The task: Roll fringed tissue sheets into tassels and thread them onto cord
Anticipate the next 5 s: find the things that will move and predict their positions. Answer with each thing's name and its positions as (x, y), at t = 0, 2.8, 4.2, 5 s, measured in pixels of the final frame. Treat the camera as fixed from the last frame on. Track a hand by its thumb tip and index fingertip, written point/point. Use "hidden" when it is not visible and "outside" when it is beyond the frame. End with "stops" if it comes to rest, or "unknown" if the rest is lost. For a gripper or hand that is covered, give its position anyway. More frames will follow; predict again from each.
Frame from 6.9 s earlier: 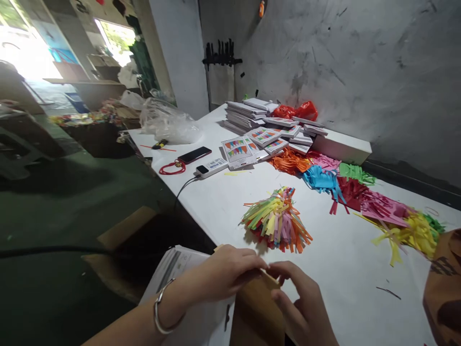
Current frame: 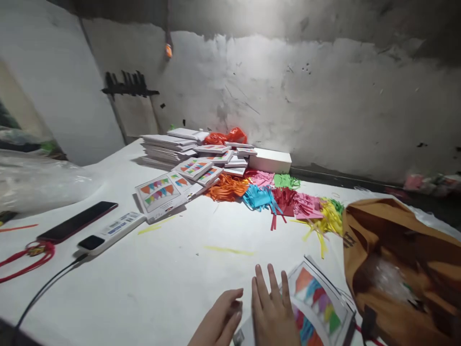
white tassel bunting box: (306, 312) outside (310, 322) outside
left hand: (239, 317)/(243, 297) (244, 307)/(244, 324) outside/(303, 312) (290, 294)/(290, 275)
right hand: (252, 307)/(249, 283) outside (346, 329)/(337, 331) (343, 298)/(320, 270)

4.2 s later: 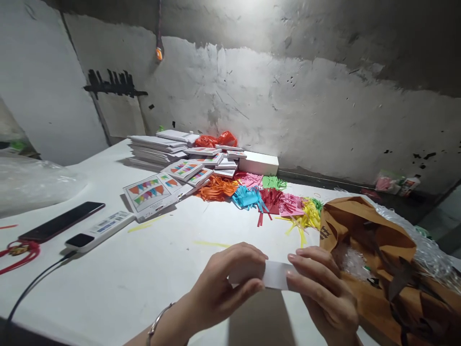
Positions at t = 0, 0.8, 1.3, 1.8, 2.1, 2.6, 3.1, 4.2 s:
white tassel bunting box: (272, 276) (262, 291) (258, 269) (260, 259) (262, 258) (263, 261) (258, 254) (291, 276)
left hand: (262, 289)/(267, 268) (258, 257)/(262, 249) (262, 247)/(262, 238) (259, 242)/(261, 240) (258, 241)/(261, 241) (264, 258)/(265, 232) (264, 259)/(258, 212) (285, 250)/(294, 247)
right hand: (299, 282)/(289, 278) (298, 261)/(284, 243) (288, 251)/(268, 236) (282, 245)/(269, 234) (291, 246)/(273, 234) (281, 249)/(262, 236) (279, 250)/(254, 238) (303, 271)/(285, 245)

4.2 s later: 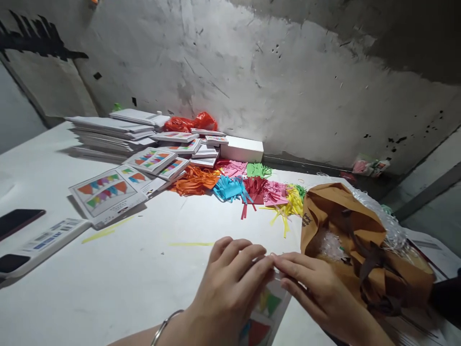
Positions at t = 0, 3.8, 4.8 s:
white tassel bunting box: (267, 312) (185, 283) (185, 283)
brown paper envelope: hidden (247, 247) (231, 310)
left hand: (262, 269)/(273, 263) (188, 235)/(200, 233) (202, 311)/(215, 298)
right hand: (283, 287)/(264, 260) (280, 261)/(283, 258) (259, 316)/(275, 286)

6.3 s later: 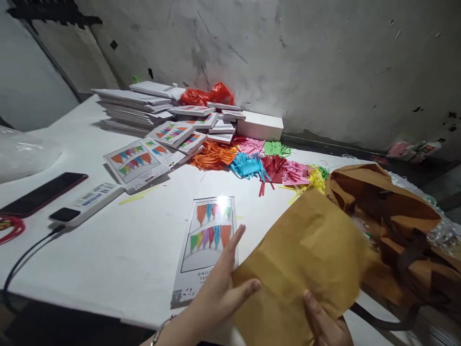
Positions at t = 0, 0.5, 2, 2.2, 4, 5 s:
white tassel bunting box: (207, 245) (207, 245) (207, 245) (207, 245) (207, 245) (220, 269)
brown paper envelope: (303, 269) (300, 288) (280, 271) (275, 268) (258, 239) (258, 239)
left hand: (260, 285)/(250, 233) (250, 290)/(258, 265) (260, 290)/(267, 280) (257, 280)/(268, 281) (204, 223)/(208, 212) (222, 230)/(213, 222)

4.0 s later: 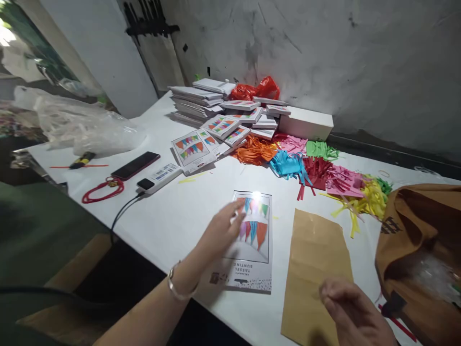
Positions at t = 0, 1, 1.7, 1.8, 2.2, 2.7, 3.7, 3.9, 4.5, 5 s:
white tassel bunting box: (247, 238) (253, 261) (271, 293) (273, 303) (274, 316) (274, 317) (270, 316) (271, 316) (274, 314) (277, 321)
left hand: (246, 214)/(248, 204) (258, 224)/(250, 214) (270, 249)/(283, 245) (274, 259)/(288, 255) (282, 279)/(292, 267) (280, 277)/(292, 254) (287, 273)/(296, 257) (286, 269)/(293, 253) (285, 274)/(290, 250) (285, 289)/(291, 255)

